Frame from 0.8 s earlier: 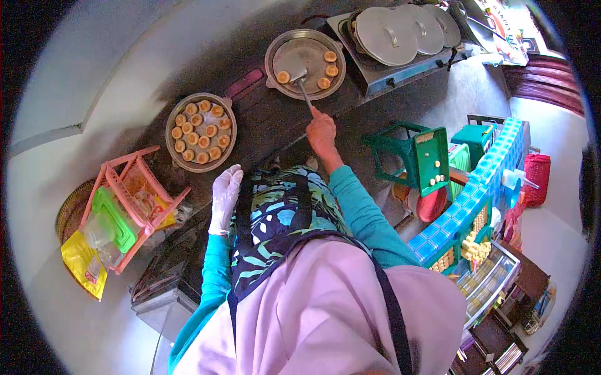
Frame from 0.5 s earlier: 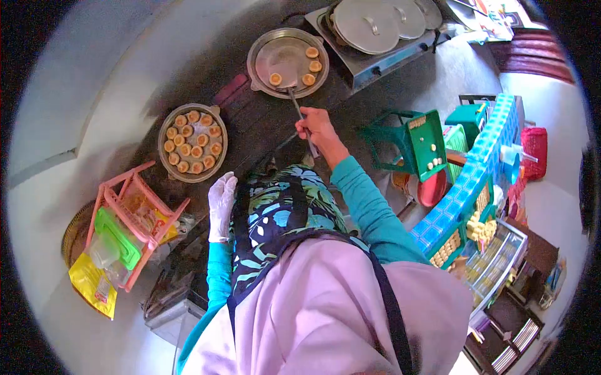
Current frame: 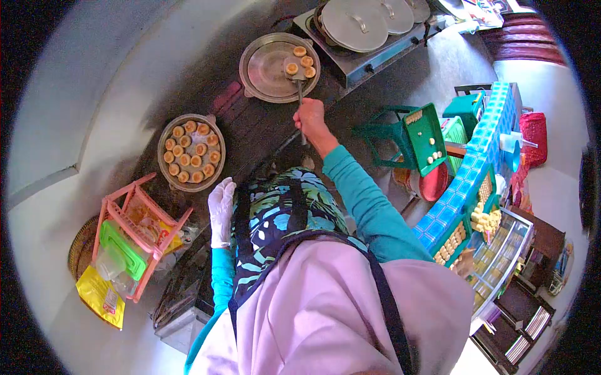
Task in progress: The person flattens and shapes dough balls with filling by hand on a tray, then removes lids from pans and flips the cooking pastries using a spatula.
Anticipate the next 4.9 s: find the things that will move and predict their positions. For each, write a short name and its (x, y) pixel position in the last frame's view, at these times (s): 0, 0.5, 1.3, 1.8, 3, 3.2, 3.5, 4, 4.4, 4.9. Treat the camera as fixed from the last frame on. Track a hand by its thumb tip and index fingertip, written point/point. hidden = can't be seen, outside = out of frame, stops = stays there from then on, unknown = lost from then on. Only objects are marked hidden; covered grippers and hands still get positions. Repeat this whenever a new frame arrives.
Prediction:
metal spatula: (300, 94) (295, 96) (271, 89) (280, 103) (441, 297) (435, 293) (483, 287) (273, 157) (228, 112) (189, 139)
round golden pastry: (292, 68) (285, 73) (258, 69) (260, 81) hidden hidden hidden hidden hidden hidden
round golden pastry: (300, 52) (300, 52) (255, 58) (255, 70) hidden hidden hidden hidden hidden hidden
round golden pastry: (307, 61) (297, 66) (269, 57) (268, 71) hidden hidden hidden hidden hidden hidden
round golden pastry: (309, 72) (297, 78) (269, 68) (269, 77) hidden hidden hidden hidden hidden hidden
left hand: (232, 185)/(230, 179) (230, 186)/(229, 181) (225, 187)/(225, 182) (227, 174)/(227, 171) (336, 179)/(328, 176) (344, 183)/(333, 177) (348, 186)/(338, 179) (281, 196)/(284, 196) (215, 223)/(215, 218) (214, 229)/(212, 224)
right hand: (300, 106)/(295, 99) (295, 104)/(292, 108) (272, 108)/(273, 105) (290, 123)/(285, 115) (442, 296)/(440, 296) (434, 293)/(432, 294) (466, 287)/(468, 287) (311, 186)/(303, 174) (276, 123)/(262, 115) (194, 131)/(198, 127)

